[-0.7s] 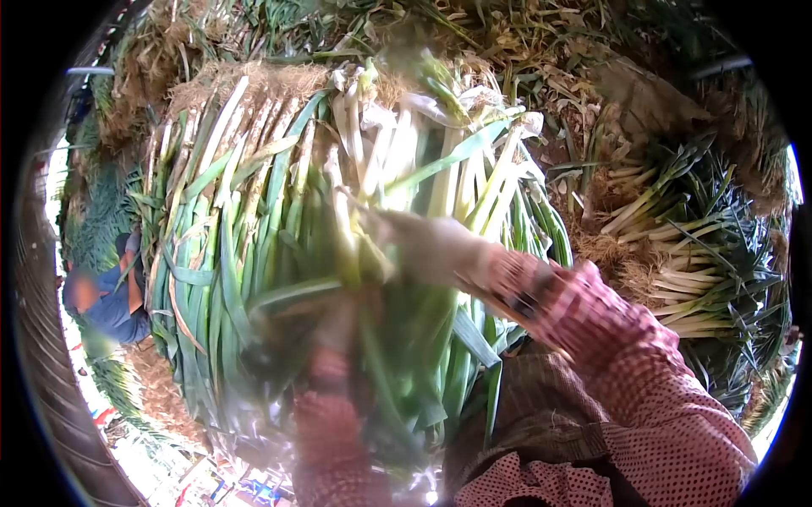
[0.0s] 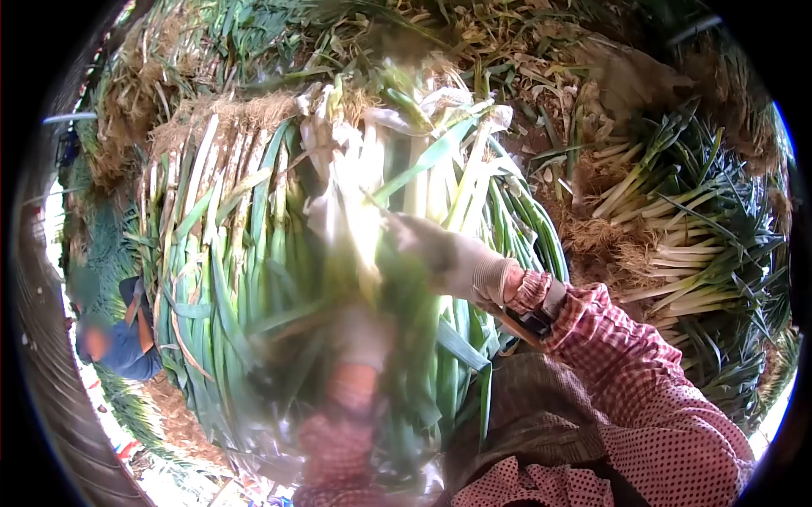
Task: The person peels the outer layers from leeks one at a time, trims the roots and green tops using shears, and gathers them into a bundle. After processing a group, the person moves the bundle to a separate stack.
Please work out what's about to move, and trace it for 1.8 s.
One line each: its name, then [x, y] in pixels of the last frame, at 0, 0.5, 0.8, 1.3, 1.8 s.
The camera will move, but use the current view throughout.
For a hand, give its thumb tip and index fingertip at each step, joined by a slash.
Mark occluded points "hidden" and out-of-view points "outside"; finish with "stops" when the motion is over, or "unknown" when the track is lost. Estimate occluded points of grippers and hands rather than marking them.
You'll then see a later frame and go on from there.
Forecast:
small trimming blade: [381, 209] [383, 207] [378, 227] [385, 228] [405, 228]
peeled leek outer layer: [324, 218] [324, 219] [325, 221] [226, 67] hidden
left hand: [383, 314]/[360, 302] [354, 232]/[312, 228] [338, 258]/[329, 238] [257, 118]/[218, 87] [263, 122]/[269, 130]
right hand: [421, 270]/[404, 210] [434, 274]/[410, 211] [428, 288]/[402, 228] [446, 276]/[422, 222] [470, 292]/[441, 233]

